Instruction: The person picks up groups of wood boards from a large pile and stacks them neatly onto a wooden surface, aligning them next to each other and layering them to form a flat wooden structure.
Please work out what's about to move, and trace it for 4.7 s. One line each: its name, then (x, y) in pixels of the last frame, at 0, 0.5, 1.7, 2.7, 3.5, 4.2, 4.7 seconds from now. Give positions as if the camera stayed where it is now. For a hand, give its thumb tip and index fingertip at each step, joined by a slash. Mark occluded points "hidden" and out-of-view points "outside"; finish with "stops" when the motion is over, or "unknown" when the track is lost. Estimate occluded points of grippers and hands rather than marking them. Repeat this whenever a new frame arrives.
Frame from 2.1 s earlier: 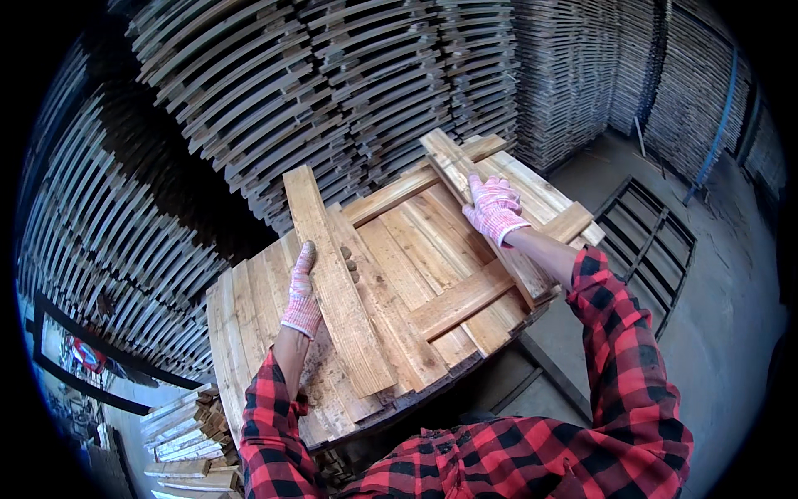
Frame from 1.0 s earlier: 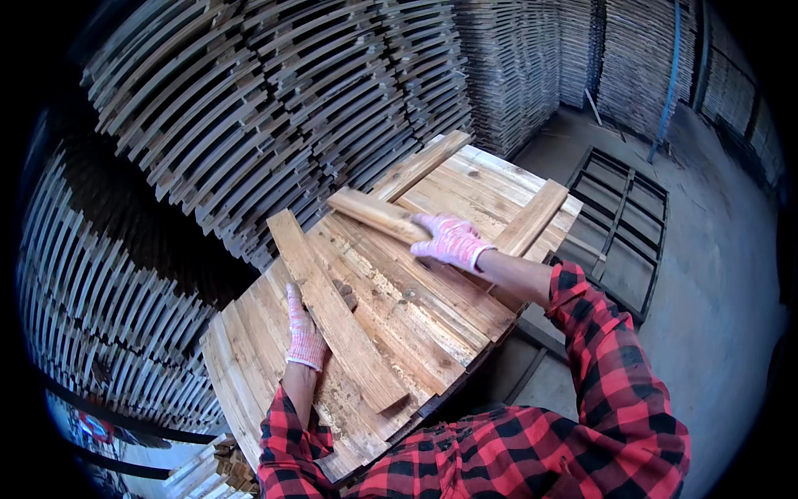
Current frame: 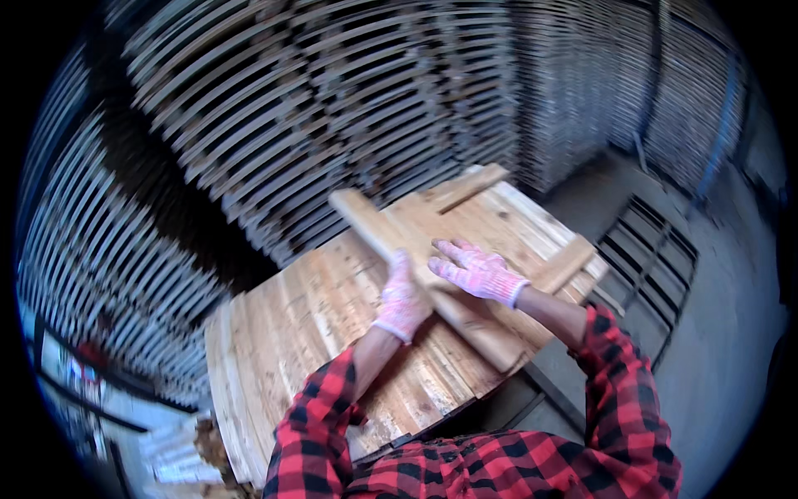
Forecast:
bundle of wooden boards: hidden outside outside outside (137, 410) (382, 310) (475, 274)
left hand: (406, 248)/(436, 249) (486, 311)/(467, 269) outside outside (214, 439)/(187, 407) (338, 252)/(361, 247) (441, 218)/(458, 222)
right hand: (441, 269)/(446, 245) (508, 247)/(505, 231) outside outside (186, 447)/(153, 371) (415, 270)/(437, 229) (468, 248)/(477, 229)

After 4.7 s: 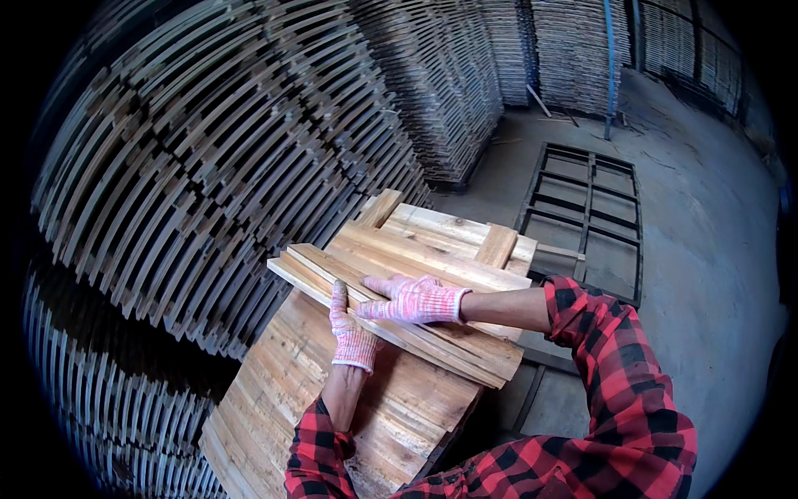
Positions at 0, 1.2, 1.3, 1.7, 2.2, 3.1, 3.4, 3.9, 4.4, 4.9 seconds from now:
narrow wooden board: hidden hidden hidden (548, 267) (517, 333) (504, 389) (462, 462) (420, 484) (493, 416) (529, 361)
left hand: (336, 282)/(358, 274) (336, 272)/(372, 269) (337, 265)/(372, 267) (491, 217)/(477, 205) (487, 226)/(472, 201) (326, 463)/(302, 424) (244, 484)/(223, 469) (241, 485)/(254, 476) (242, 490)/(255, 482) (241, 497)/(257, 490)
right hand: (372, 301)/(377, 273) (433, 223)/(433, 216) (416, 231)/(418, 220) (543, 264)/(555, 235) (515, 311)/(539, 301) (494, 367)/(517, 348) (443, 463)/(476, 423) (397, 498)/(448, 468) (493, 415)/(519, 387) (527, 331)/(529, 330)

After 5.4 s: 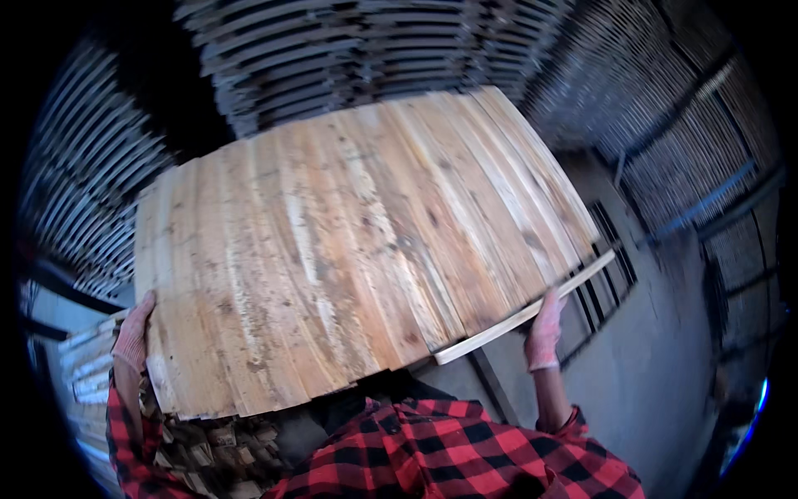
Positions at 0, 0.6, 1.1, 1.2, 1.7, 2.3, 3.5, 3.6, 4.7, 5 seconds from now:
narrow wooden board: (534, 309) (504, 161) (215, 178) (194, 191) (221, 179) (221, 179) (221, 179) (221, 179) (221, 179) (223, 172)
bundle of wooden boards: hidden hidden (120, 479) (120, 479) (117, 485) outside (80, 431) (56, 377) hidden hidden
pale wooden board: hidden hidden hidden hidden hidden hidden hidden hidden (434, 161) (450, 104)
left hand: (152, 292)/(167, 296) (166, 284)/(132, 271) (192, 441)/(170, 444) (192, 462)/(179, 466) (170, 494)/(161, 472) outside/(123, 472) (100, 455)/(93, 422) (84, 423)/(72, 387) (225, 243)/(196, 198) (216, 200)/(207, 162)
right hand: (548, 290)/(553, 286) (496, 200)/(505, 150) (239, 184)/(214, 167) (200, 217)/(176, 194) (168, 482)/(149, 496) outside (162, 472)/(100, 407) (115, 452)/(66, 350) (467, 185)/(460, 144) (461, 122)/(447, 90)

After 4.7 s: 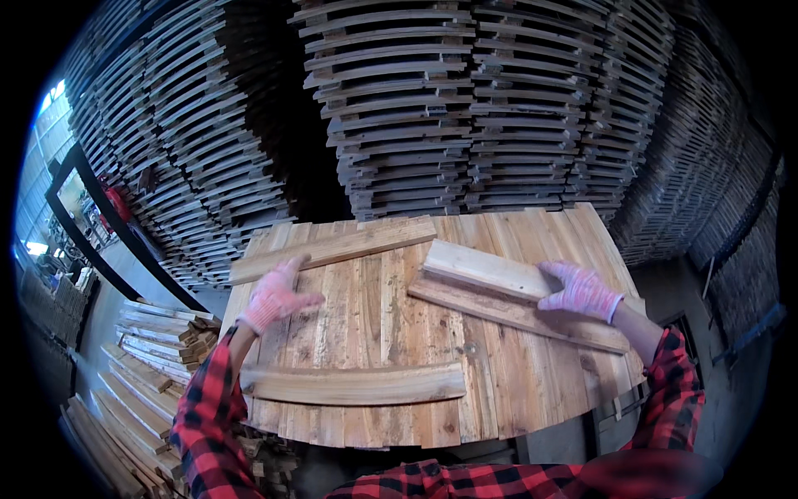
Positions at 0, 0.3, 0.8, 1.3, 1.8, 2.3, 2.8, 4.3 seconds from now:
pale wooden board: (517, 277) (543, 220) (523, 224) stops
brown wooden board: (517, 316) (517, 316) (517, 316) (517, 316) (523, 300) (556, 377) (550, 376) hidden
wide wooden board: (353, 384) (353, 384) (353, 384) (353, 384) (335, 386) (338, 398) (309, 401) hidden
bundle of wooden boards: hidden hidden hidden hidden hidden hidden (129, 416) (115, 396)
left hand: (320, 303)/(304, 257) (321, 263)/(320, 228) (328, 255)/(332, 222) (328, 253)/(330, 217) (344, 412)/(342, 360) (331, 424)/(330, 375) (347, 417)/(331, 368) (137, 393)/(155, 392)
right hand: (542, 305)/(544, 264) (550, 241)/(542, 205) (537, 238)/(525, 207) (540, 243)/(524, 211) (516, 329)/(508, 287) (555, 405)/(544, 378) (514, 425)/(509, 371) (145, 400)/(164, 387)

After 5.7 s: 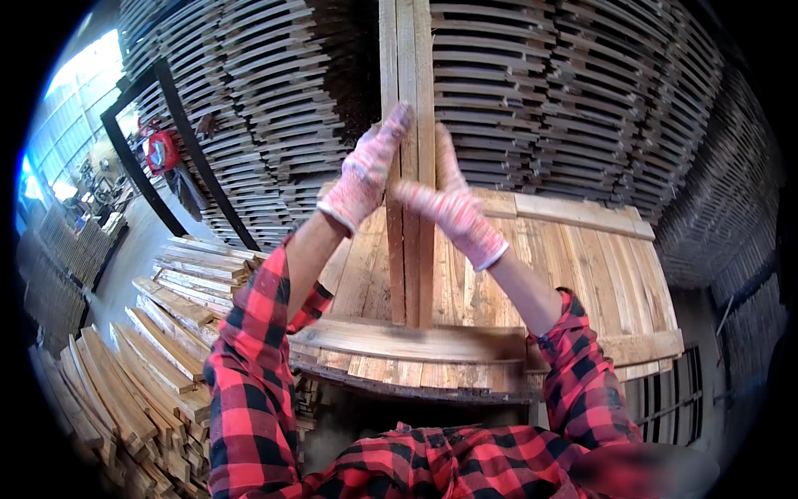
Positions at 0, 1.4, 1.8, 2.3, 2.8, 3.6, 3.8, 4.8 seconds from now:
bundle of wooden boards: (409, 162) (324, 274) (347, 269) (315, 297) stops
bundle of wooden boards: hidden hidden hidden (154, 349) (161, 341) (158, 340) (158, 347) (236, 170)
left hand: (406, 136)/(416, 116) (339, 227)/(340, 236) (355, 236)/(354, 234) (255, 293)/(263, 286) (226, 424)/(221, 426) (169, 356)/(191, 362) (173, 357)/(190, 366) (201, 225)/(219, 185)
right hand: (403, 195)/(442, 135) (475, 256)/(493, 228) (402, 238)/(417, 222) (211, 300)/(211, 270) (183, 344)/(188, 341) (163, 329)/(180, 328) (155, 339)/(172, 341) (264, 248)/(288, 102)

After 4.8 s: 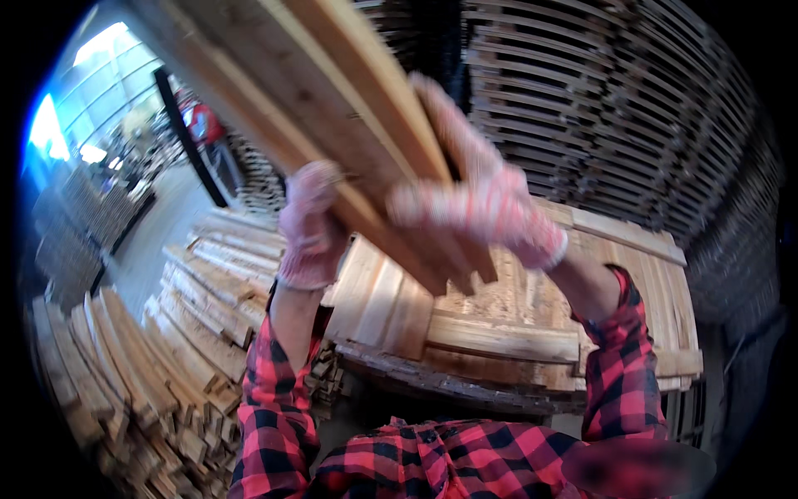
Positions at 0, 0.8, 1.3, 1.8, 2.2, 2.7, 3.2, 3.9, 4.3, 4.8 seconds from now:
bundle of wooden boards: (349, 137) (575, 205) (420, 247) (408, 257) (434, 261) (466, 273) (466, 273) (466, 273) (466, 273) hidden
pair of wooden boards: hidden (629, 215) (624, 287) (622, 290) (622, 290) (622, 290) (622, 290) (622, 290) (575, 292) hidden
wooden board: hidden hidden hidden hidden (516, 272) (523, 244) (525, 281) (525, 281) (525, 281) hidden
left hand: (302, 187)/(321, 150) (598, 153)/(589, 167) (440, 183)/(463, 213) (413, 202)/(430, 217) (437, 202)/(456, 225) (450, 199)/(453, 181) (396, 205)/(394, 214) (396, 208)/(393, 217) (392, 211)/(396, 214) (311, 279)/(279, 268)
right hand: (393, 220)/(421, 81) (606, 208)/(614, 189) (603, 274)/(630, 250) (430, 235)/(457, 230) (496, 248)/(525, 234) (505, 243)/(539, 223) (575, 271)/(599, 257) (569, 278)/(588, 269) (560, 275)/(577, 262) (563, 281)/(571, 249)

